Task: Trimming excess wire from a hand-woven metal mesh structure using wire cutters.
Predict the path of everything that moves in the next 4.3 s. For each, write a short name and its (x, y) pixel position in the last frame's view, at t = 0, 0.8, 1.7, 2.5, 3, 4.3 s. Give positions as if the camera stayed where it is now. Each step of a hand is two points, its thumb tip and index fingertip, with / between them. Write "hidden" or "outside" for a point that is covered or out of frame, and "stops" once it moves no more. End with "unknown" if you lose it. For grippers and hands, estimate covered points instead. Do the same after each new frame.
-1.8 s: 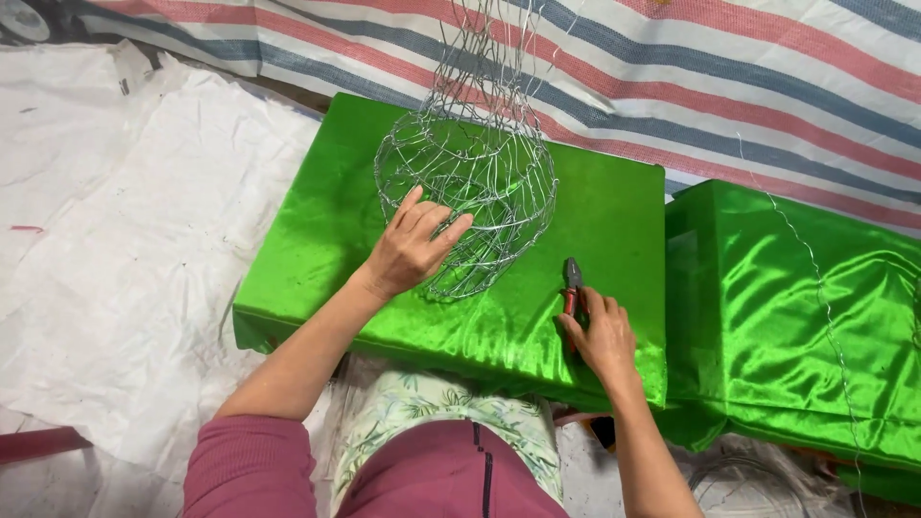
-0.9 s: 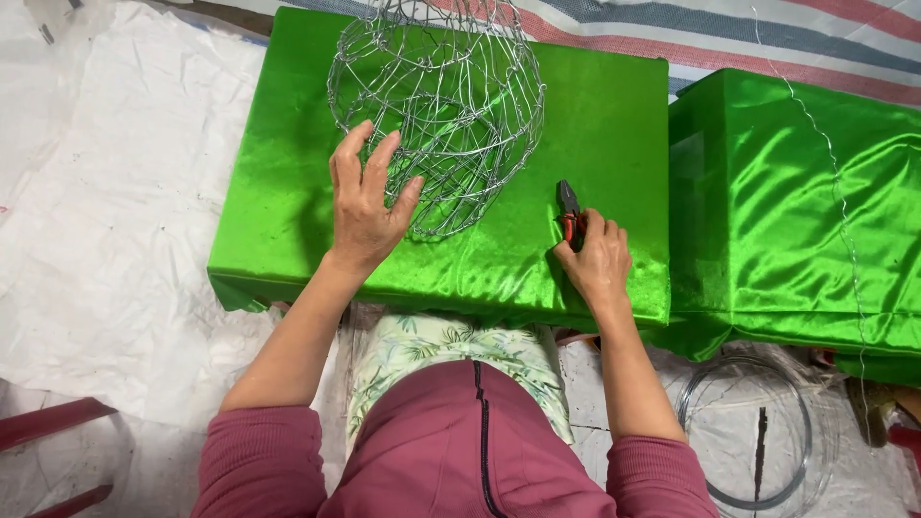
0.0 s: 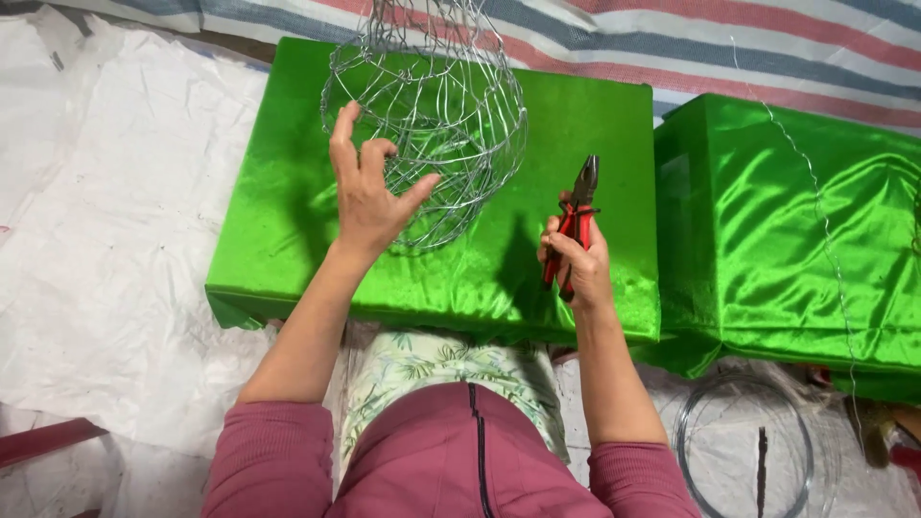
vase-shaped silver wire mesh frame: (426, 112) (399, 99) (374, 63) (406, 83) (437, 93) (427, 105)
red-and-black handled pliers: (577, 219) (501, 136) (470, 98) (537, 135) (578, 189) (565, 205)
left hand: (438, 173)/(392, 153) (351, 86)/(309, 78) (354, 72)/(304, 55) (404, 155)/(351, 115) (431, 179)/(392, 143) outside
right hand: (550, 235)/(563, 200) (471, 152)/(497, 111) (432, 129)/(474, 72) (513, 155)/(532, 106) (569, 203)/(563, 174) (550, 216)/(538, 199)

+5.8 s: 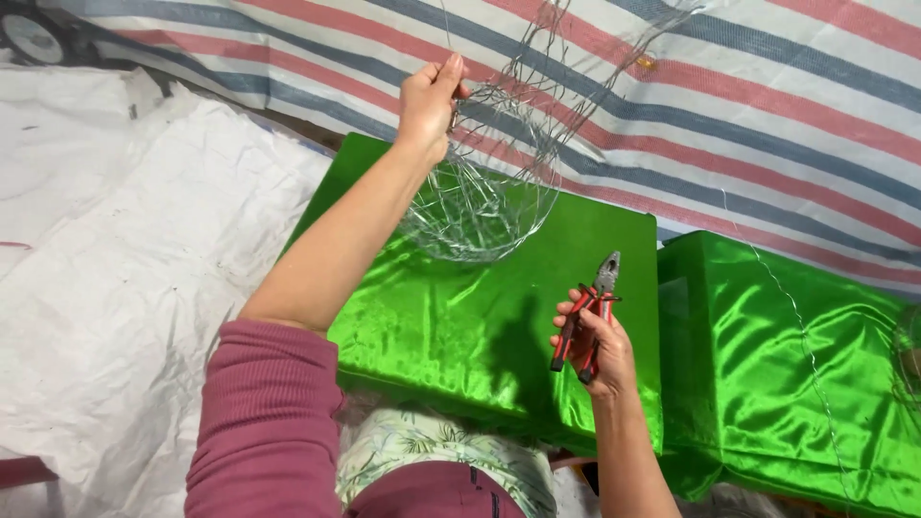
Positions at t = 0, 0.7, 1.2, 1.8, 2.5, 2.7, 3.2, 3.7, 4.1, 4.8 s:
vase-shaped silver wire mesh frame: (486, 155) (477, 176) (483, 190) (468, 182) stops
red-and-black handled pliers: (594, 307) (568, 305) (526, 324) (490, 302) (491, 301) (504, 286) (524, 220) (519, 212) (515, 204) (519, 192)
left hand: (457, 62)/(468, 72) (469, 118)/(477, 145) (477, 158)/(482, 166) (496, 306)/(498, 295) (488, 298)/(492, 300) (427, 220)/(431, 208) (461, 166)/(463, 146) (465, 144)/(467, 141) (469, 145)/(470, 146) (440, 153)/(453, 153)
right hand: (582, 311)/(573, 295) (555, 329)/(543, 296) (521, 346)/(508, 320) (489, 341)/(484, 326) (496, 357)/(490, 338) (512, 349)/(492, 301) (550, 283)/(531, 231) (554, 271)/(538, 227) (552, 263)/(533, 216) (555, 256)/(541, 215)

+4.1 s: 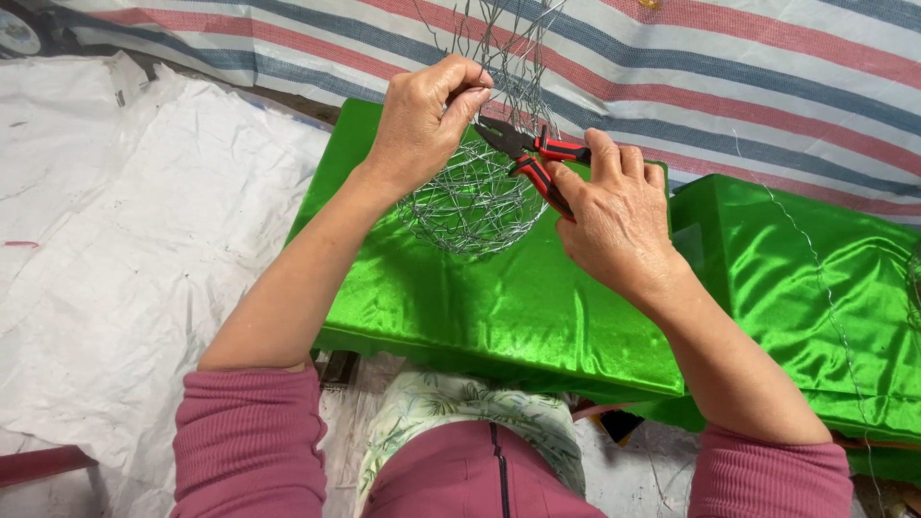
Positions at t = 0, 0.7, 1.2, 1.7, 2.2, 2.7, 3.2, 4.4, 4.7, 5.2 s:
red-and-black handled pliers: (532, 154) (536, 140) (550, 131) (555, 125) (557, 128) (568, 133) (573, 126) (566, 124) (561, 130) (539, 155)
left hand: (485, 90)/(486, 91) (451, 105)/(465, 104) (481, 110)/(494, 93) (488, 105)/(491, 131) (498, 104)/(514, 116) (510, 110)/(520, 129) (500, 120)/(508, 137) (491, 117)/(511, 107) (496, 111)/(499, 133) (493, 125)/(503, 139)
right hand: (574, 212)/(552, 164) (577, 204)/(561, 162) (586, 201)/(570, 154) (587, 196)/(576, 153) (588, 175)/(605, 117) (591, 182)/(615, 149) (629, 123)/(641, 120) (580, 126)/(631, 108) (580, 191)/(595, 169) (551, 216)/(553, 202)

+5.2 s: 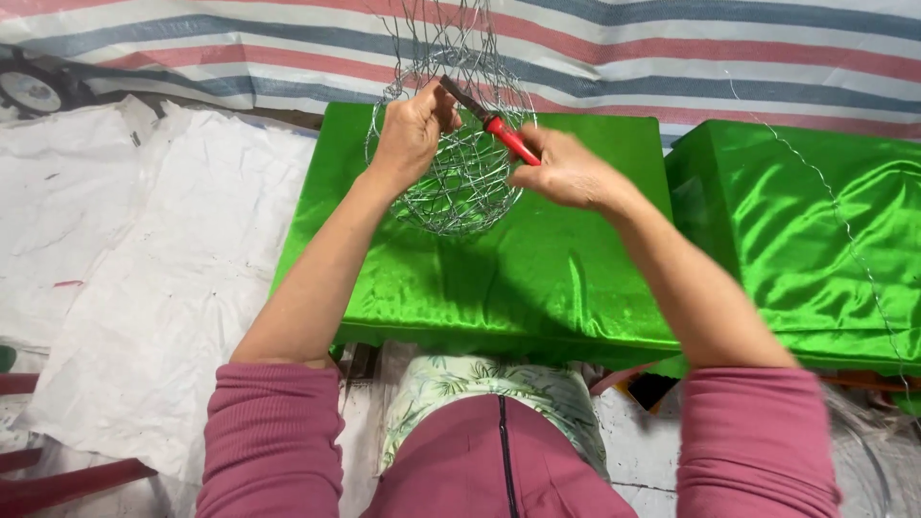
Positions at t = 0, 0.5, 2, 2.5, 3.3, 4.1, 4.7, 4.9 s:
red-and-black handled pliers: (494, 125) (516, 102) (485, 139) (527, 96) (533, 110) (514, 142) (538, 117) (515, 167)
left hand: (447, 103)/(459, 116) (450, 94)/(464, 108) (449, 107)/(466, 103) (454, 93)/(468, 100) (458, 117)/(465, 136) (462, 118)/(475, 131) (479, 109)/(460, 140) (481, 117)/(476, 148)
right hand: (514, 184)/(517, 170) (563, 156)/(559, 124) (496, 204)/(480, 187) (562, 105)/(583, 80) (566, 135)/(586, 110) (526, 198)/(515, 178) (550, 182)/(540, 152) (533, 220)/(498, 210)

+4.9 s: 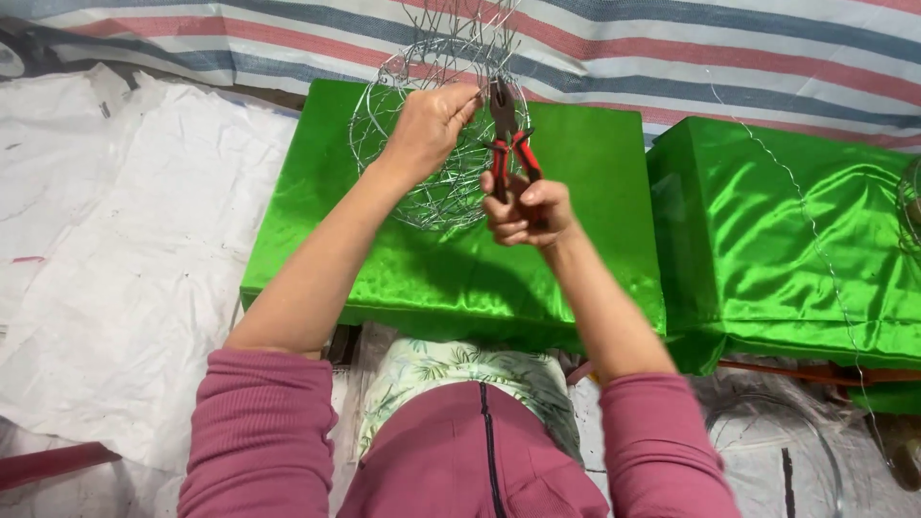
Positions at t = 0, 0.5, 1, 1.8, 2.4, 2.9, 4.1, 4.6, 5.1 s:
red-and-black handled pliers: (511, 147) (544, 77) (492, 146) (513, 134) (538, 89) (516, 136) (503, 131) (546, 82) (500, 143)
left hand: (477, 97)/(471, 128) (461, 91)/(476, 114) (471, 98)/(470, 128) (475, 92)/(477, 121) (482, 99)/(479, 114) (485, 92)/(491, 107) (465, 97)/(472, 111) (464, 92)/(476, 115) (472, 93)/(484, 97)
right hand: (526, 201)/(492, 190) (613, 58)/(600, 35) (505, 200)/(467, 186) (527, 194)/(493, 178) (586, 94)/(589, 60) (529, 196)/(493, 176) (503, 188)/(510, 179) (580, 71)/(590, 31) (509, 198)/(467, 174)

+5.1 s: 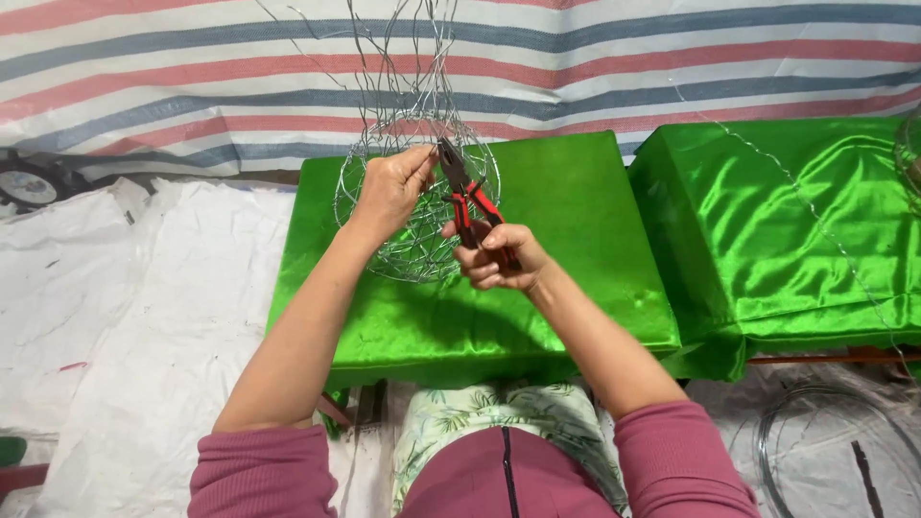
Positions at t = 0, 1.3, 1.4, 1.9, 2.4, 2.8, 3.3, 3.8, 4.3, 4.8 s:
red-and-black handled pliers: (469, 197) (477, 194) (492, 180) (502, 139) (473, 200) (506, 145) (500, 164) (504, 153) (510, 148) (496, 170)
left hand: (434, 158)/(447, 158) (437, 162)/(441, 185) (443, 161)/(448, 183) (430, 147)/(434, 175) (444, 155)/(455, 167) stops
right hand: (487, 246)/(445, 230) (491, 247)/(490, 237) (521, 235)/(502, 195) (529, 140)/(536, 99) (498, 250)/(450, 232) (541, 170)/(532, 101) (518, 222)/(501, 185) (544, 194)/(525, 140) (532, 200)/(526, 146) (529, 225)/(507, 182)

